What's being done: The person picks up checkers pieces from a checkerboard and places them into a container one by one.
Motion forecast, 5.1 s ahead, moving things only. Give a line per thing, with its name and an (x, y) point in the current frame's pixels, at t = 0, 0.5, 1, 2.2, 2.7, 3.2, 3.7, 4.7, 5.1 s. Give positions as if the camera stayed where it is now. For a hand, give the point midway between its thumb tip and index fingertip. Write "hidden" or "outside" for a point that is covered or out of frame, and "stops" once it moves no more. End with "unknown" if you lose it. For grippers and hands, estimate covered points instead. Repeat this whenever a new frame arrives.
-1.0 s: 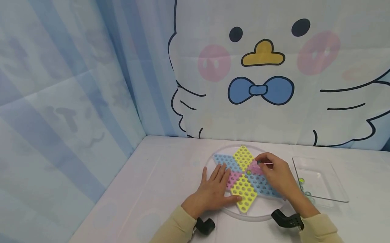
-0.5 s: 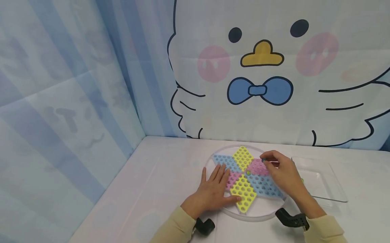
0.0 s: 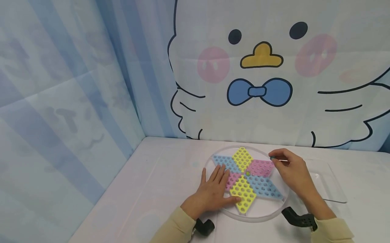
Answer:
blue glass marble: (271, 158) (282, 156) (294, 157) (305, 164) (306, 169) (303, 174) (303, 178) (304, 189) (304, 189)
right hand: (272, 156) (283, 152) (294, 152) (306, 162) (307, 166) (303, 171) (303, 174) (303, 162) (295, 154)

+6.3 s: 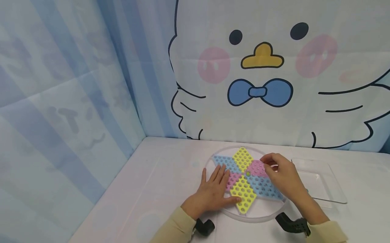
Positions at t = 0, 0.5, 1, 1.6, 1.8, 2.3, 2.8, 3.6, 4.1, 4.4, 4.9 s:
green glass marble: (248, 173) (248, 173) (248, 173) (248, 174) (248, 174) (248, 173) (253, 169) (276, 158) (293, 157) (298, 158) (299, 165)
right hand: (263, 161) (250, 168) (248, 171) (247, 174) (247, 173) (247, 173) (252, 167) (277, 155) (294, 152) (297, 154) (298, 161)

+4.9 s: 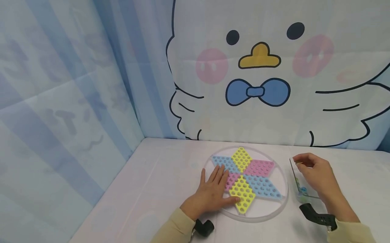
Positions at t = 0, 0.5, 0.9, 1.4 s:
right hand: (296, 160) (296, 165) (298, 168) (299, 170)

